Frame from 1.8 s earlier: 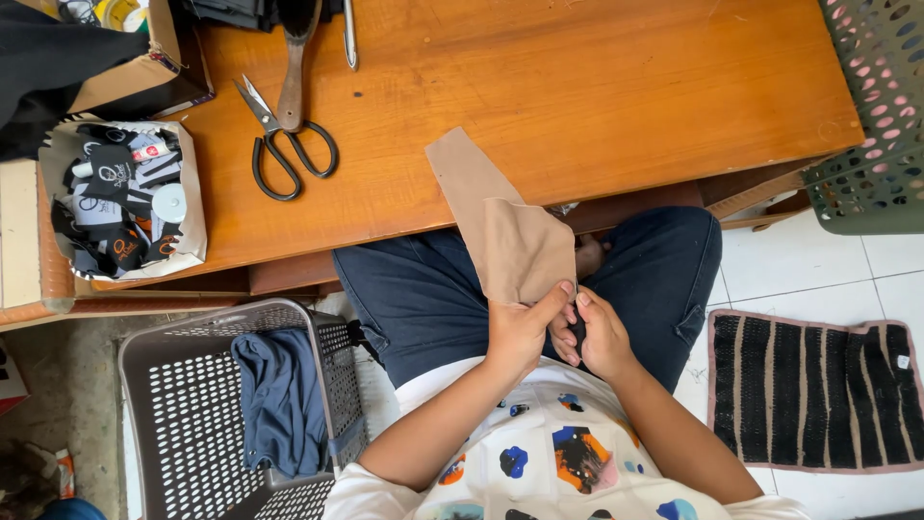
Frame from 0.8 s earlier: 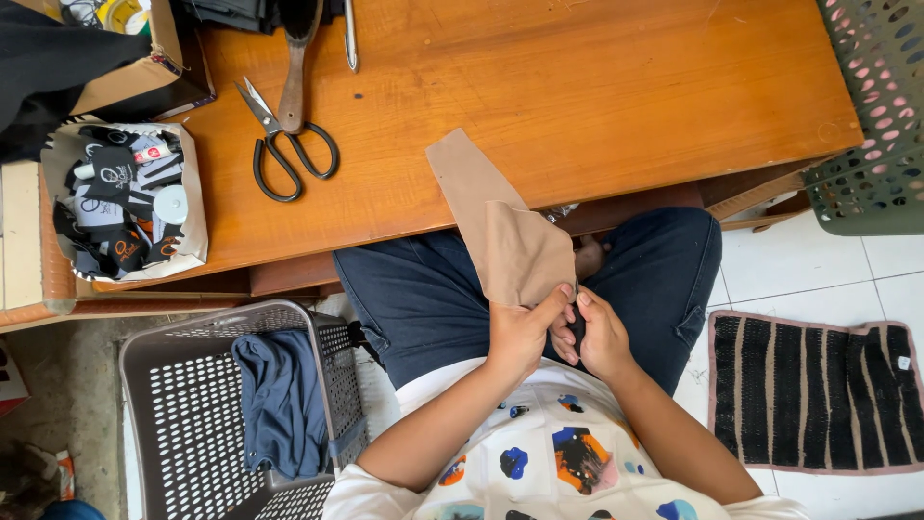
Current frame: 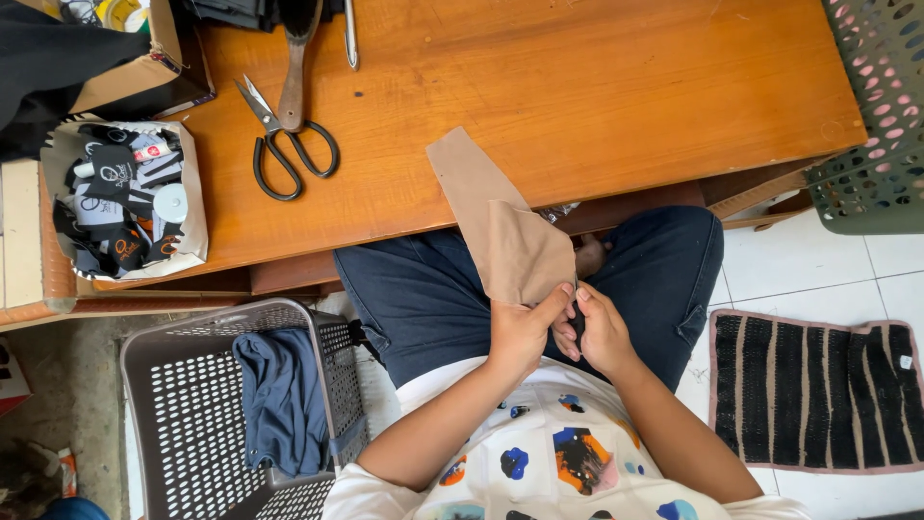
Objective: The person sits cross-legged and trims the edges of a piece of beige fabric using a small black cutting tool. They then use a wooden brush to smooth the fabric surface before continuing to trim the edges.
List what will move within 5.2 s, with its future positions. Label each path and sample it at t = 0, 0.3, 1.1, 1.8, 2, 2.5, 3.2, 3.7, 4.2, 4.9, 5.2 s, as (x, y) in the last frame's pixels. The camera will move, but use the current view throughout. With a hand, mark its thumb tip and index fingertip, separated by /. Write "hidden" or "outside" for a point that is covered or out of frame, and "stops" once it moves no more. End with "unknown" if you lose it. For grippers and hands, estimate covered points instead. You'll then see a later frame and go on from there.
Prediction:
left hand: (567, 287)/(553, 265) (565, 286)/(550, 261) (564, 285)/(549, 262) (562, 282)/(551, 269) (562, 283)/(551, 273) (562, 281)/(556, 280) (562, 278)/(562, 291) (565, 278)/(567, 302) (560, 288)/(547, 262) (559, 288)/(524, 239) (559, 287)/(521, 239)

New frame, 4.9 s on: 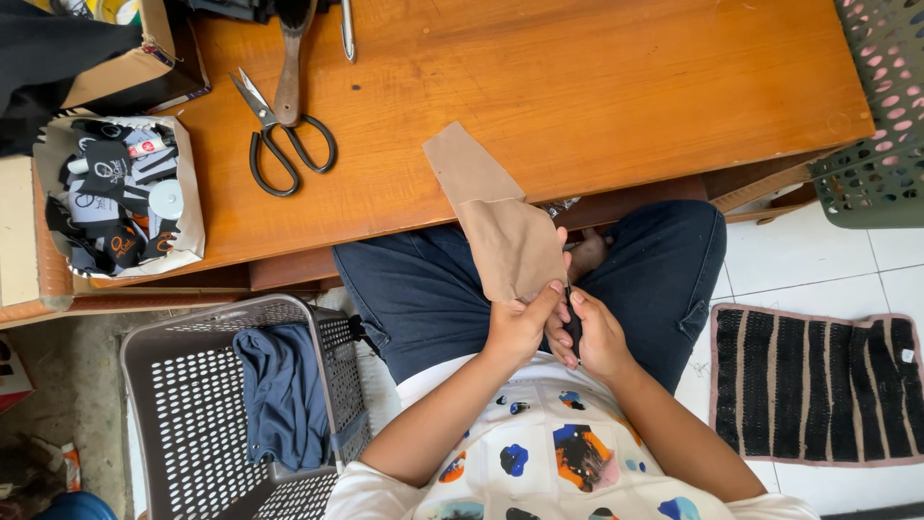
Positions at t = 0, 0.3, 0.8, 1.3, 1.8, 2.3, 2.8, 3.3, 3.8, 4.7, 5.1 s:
left hand: (559, 283)/(523, 234) (559, 282)/(521, 234) (563, 281)/(523, 229) (559, 286)/(523, 235) (558, 285)/(521, 234) (559, 286)/(521, 235) (565, 286)/(553, 246) (561, 286)/(528, 234) (563, 285)/(538, 239) (560, 287)/(561, 279) (564, 276)/(567, 278)

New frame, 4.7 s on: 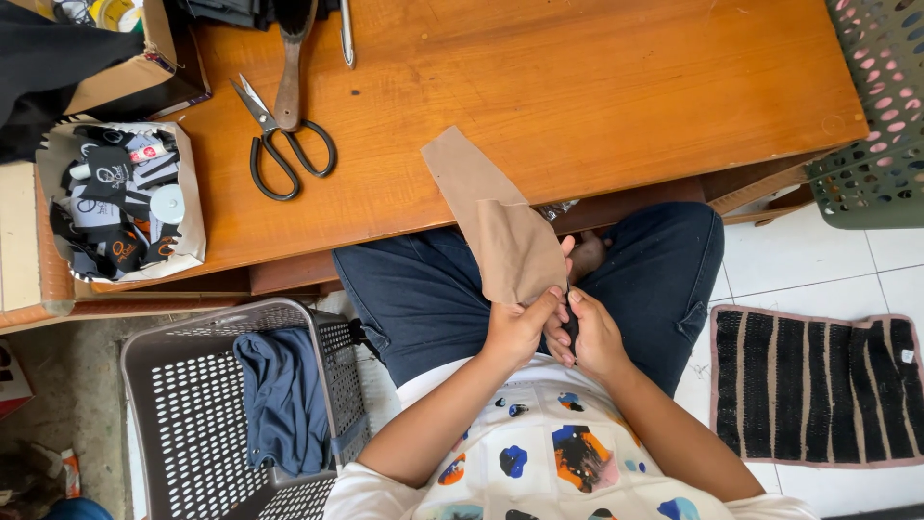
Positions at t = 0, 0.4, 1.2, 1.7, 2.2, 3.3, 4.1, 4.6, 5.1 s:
beige fabric piece: (497, 227) (498, 228) (497, 227) (498, 226) (502, 224) (441, 173) (394, 180) (417, 186) (452, 84)
small black thread snips: (572, 319) (571, 319) (570, 319) (570, 318) (599, 291) (594, 212) (562, 242) (570, 141) outside
left hand: (559, 289)/(559, 281) (562, 278)/(565, 279) (562, 278)/(562, 272) (558, 286)/(526, 238) (507, 297)/(510, 269) (347, 161)/(258, 125) (485, 133)/(456, 86) (494, 144)/(482, 125) outside
right hand: (572, 289)/(561, 318) (572, 290)/(563, 317) (571, 289)/(562, 317) (572, 289)/(561, 317) (554, 298)/(586, 298) (549, 215)/(581, 214) (569, 225)/(537, 238) (524, 154)/(548, 130) outside

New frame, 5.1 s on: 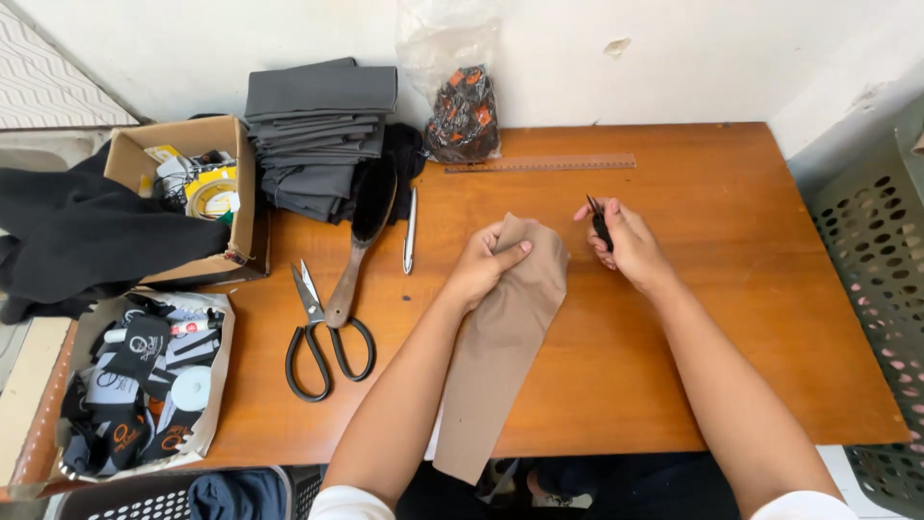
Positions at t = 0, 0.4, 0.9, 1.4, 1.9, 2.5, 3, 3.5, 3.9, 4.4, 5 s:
beige fabric piece: (505, 329) (501, 318) (501, 329) (492, 341) (494, 347) (516, 317) (560, 278) (556, 234) (517, 229) (540, 231) (504, 231)
small black thread snips: (599, 224) (577, 246) (564, 250) (554, 259) (571, 257) (618, 223) (663, 197) (645, 208) (601, 235) (609, 249) (609, 238)
left hand: (535, 245)/(535, 230) (529, 238)/(527, 241) (540, 249)/(543, 243) (551, 267)/(553, 266) (535, 282)/(537, 245) (537, 280)/(540, 246) (536, 282)/(543, 250) (434, 224)/(436, 192) (554, 268)/(536, 305) (509, 244)/(499, 219) (517, 269)/(458, 185)
right hand: (613, 196)/(581, 214) (582, 219)/(561, 245) (568, 228)/(546, 253) (550, 239)/(563, 276) (548, 273)/(549, 264) (593, 237)/(594, 227) (634, 196)/(640, 194) (620, 213)/(624, 207) (578, 243)/(579, 238) (598, 244)/(596, 238) (593, 229)/(601, 233)

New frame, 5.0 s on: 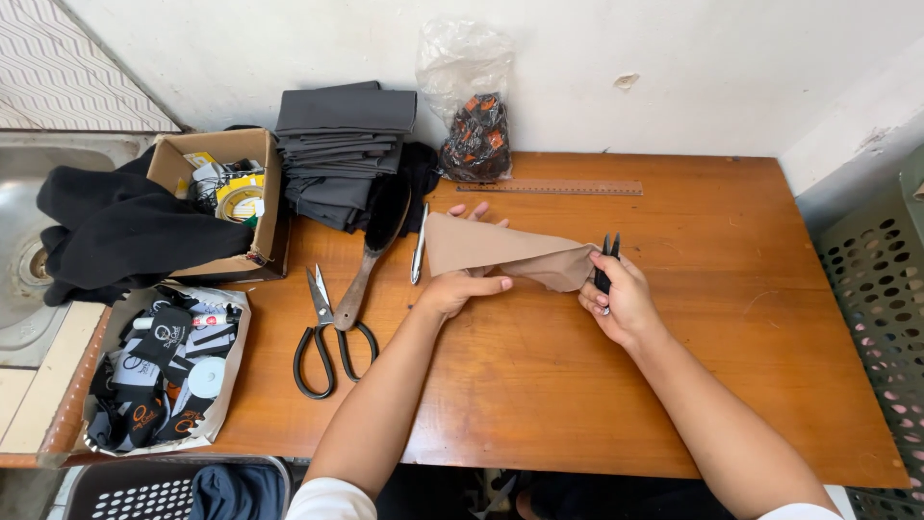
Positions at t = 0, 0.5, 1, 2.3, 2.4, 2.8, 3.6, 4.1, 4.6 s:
beige fabric piece: (505, 251) (503, 262) (520, 246) (515, 260) (506, 264) (511, 250) (510, 272) (500, 262) (485, 251)
small black thread snips: (606, 264) (600, 269) (620, 261) (598, 272) (595, 276) (587, 279) (591, 276) (584, 278) (567, 294)
left hand: (514, 289)/(464, 206) (474, 228)/(458, 213) (456, 214)/(460, 214) (472, 266)/(517, 249) (538, 331)/(535, 288) (471, 254)/(498, 234) (498, 260)/(510, 244) (510, 254)/(513, 243) (530, 262)/(503, 243)
right hand: (591, 255)/(600, 259) (583, 263)/(590, 265) (604, 252)/(611, 250) (579, 267)/(582, 262) (576, 270)/(578, 266) (562, 281)/(571, 281) (570, 279)/(577, 277) (559, 283)/(566, 281) (574, 264)/(545, 288)

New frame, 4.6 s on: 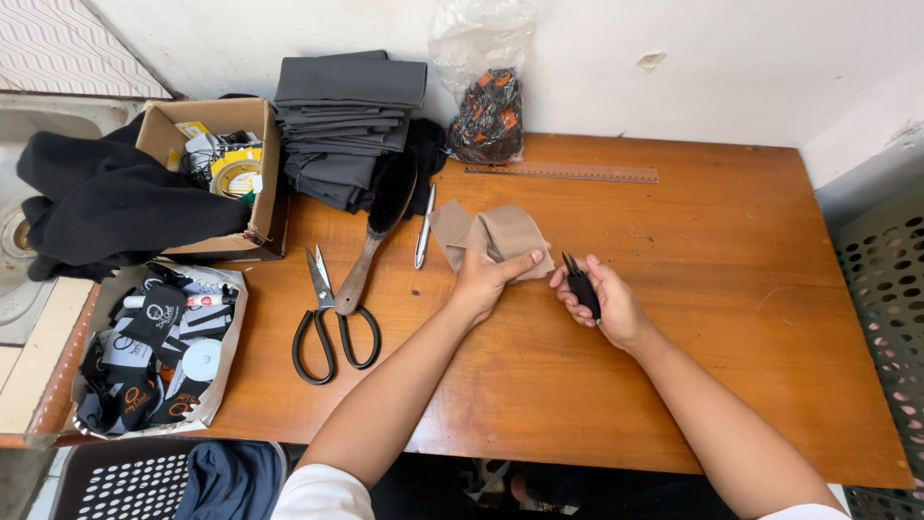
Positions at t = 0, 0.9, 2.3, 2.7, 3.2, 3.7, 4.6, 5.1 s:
left hand: (545, 251)/(516, 230) (549, 257)/(527, 240) (548, 257)/(531, 243) (551, 260)/(530, 242) (551, 261)/(529, 241) stops
right hand: (589, 254)/(557, 278) (565, 263)/(552, 288) stops

